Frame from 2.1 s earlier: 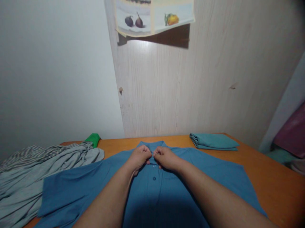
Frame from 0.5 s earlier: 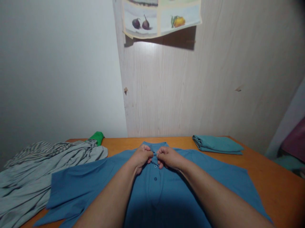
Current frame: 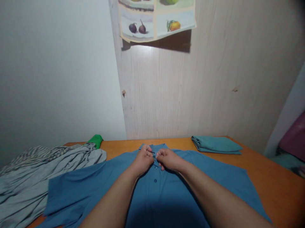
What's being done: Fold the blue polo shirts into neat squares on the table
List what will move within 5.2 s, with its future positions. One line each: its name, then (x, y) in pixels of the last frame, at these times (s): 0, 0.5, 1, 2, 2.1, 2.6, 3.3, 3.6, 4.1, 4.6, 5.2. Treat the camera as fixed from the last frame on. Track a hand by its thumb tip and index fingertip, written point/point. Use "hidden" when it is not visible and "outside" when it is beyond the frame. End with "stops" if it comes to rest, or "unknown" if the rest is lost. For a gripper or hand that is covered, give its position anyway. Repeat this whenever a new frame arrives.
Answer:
blue polo shirt: (156, 201) (156, 201) (155, 200) (155, 195) (155, 194) (155, 195) (154, 198) (153, 196) stops
left hand: (153, 161)/(152, 152) (154, 158)/(157, 158) (146, 145)/(147, 148) (136, 153)/(133, 151) (134, 152)/(133, 152) (128, 152)/(129, 154) (135, 146)/(141, 144) (137, 149)/(141, 151) (134, 150)/(132, 151) (128, 147)/(126, 149) (151, 153)/(149, 147)
right hand: (156, 159)/(156, 160) (158, 157)/(157, 158) (161, 151)/(160, 153) (163, 154)/(164, 147) (163, 152)/(164, 145) (157, 155)/(156, 149) (155, 158)/(154, 151) (155, 158)/(154, 151) (154, 158)/(154, 151) (155, 158)/(154, 151) (156, 154)/(155, 148)

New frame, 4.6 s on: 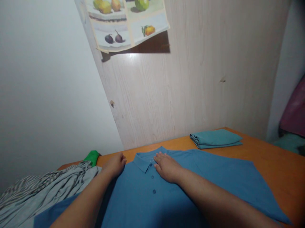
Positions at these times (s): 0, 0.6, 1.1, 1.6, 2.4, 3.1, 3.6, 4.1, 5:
blue polo shirt: (158, 208) (157, 209) (160, 209) (161, 208) (164, 206) (168, 202) (165, 206) (175, 224) outside
left hand: (126, 158)/(124, 161) (150, 160)/(149, 154) (168, 159)/(169, 153) (168, 162)/(164, 153) (161, 150)/(163, 149) (174, 165)/(171, 158) (177, 169)/(168, 157) (177, 168)/(168, 157) outside
right hand: (154, 166)/(154, 158) (156, 161)/(154, 155) (174, 143)/(171, 141) unknown

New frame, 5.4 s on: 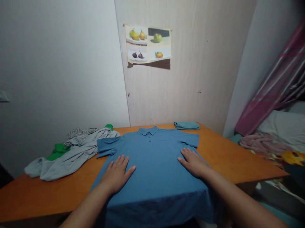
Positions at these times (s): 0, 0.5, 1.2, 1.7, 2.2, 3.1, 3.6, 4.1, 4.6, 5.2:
left hand: (135, 169)/(128, 158) (130, 168)/(128, 163) (125, 164)/(127, 164) (115, 159)/(117, 164) (113, 158)/(114, 166) (114, 156)/(113, 165) unknown
right hand: (178, 159)/(181, 151) (178, 158)/(181, 152) (179, 159)/(180, 152) (179, 159)/(181, 152) (179, 159)/(180, 153) (180, 159)/(181, 153) (161, 148)/(161, 144) (154, 148)/(152, 147) (153, 148)/(151, 148) (153, 148)/(151, 149)

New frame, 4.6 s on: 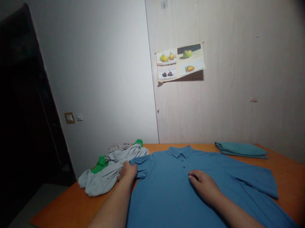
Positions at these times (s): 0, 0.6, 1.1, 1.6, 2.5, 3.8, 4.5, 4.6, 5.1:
blue polo shirt: (187, 196) (188, 198) (188, 197) (189, 199) (187, 201) (187, 196) (190, 194) (190, 193) (188, 188)
left hand: (135, 164)/(130, 166) (137, 149)/(137, 152) (158, 146)/(158, 149) unknown
right hand: (191, 177)/(188, 177) (190, 177)/(187, 177) (189, 177)/(186, 177) (190, 177)/(186, 177) (190, 177)/(187, 177) (190, 175)/(186, 175) (214, 155)/(213, 157) (234, 156)/(233, 158) (263, 171)/(267, 170)

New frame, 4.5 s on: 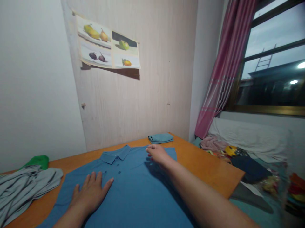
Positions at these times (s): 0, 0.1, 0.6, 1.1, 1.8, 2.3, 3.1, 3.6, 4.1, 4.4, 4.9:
blue polo shirt: (126, 203) (127, 201) (125, 196) (127, 199) (126, 201) (127, 203) (126, 203) (125, 202) (123, 201) (123, 198) (122, 189)
right hand: (147, 151)/(147, 153) (159, 147)/(159, 149) (173, 151)/(174, 150) (169, 144)/(169, 145) (144, 138)/(144, 143) (154, 154)/(154, 156) (159, 157)/(158, 154) (143, 169)/(147, 159) (142, 172)/(146, 161) (141, 168)/(145, 158) (138, 160)/(142, 153)

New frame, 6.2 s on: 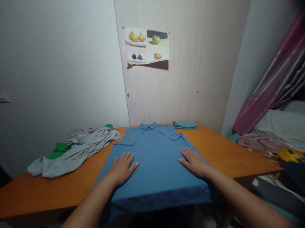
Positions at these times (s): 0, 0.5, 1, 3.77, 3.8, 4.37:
blue polo shirt: (152, 160) (152, 162) (152, 163) (150, 151) (150, 151) (151, 153)
left hand: (138, 164)/(134, 156) (108, 167)/(111, 164) (122, 174)/(120, 165) (132, 129)/(131, 128) (132, 129)/(131, 128) (132, 131)/(133, 131)
right hand: (179, 160)/(181, 151) (180, 161)/(182, 152) (171, 165)/(173, 155) (159, 124)/(160, 125) (159, 124)/(159, 125) (156, 127)/(157, 127)

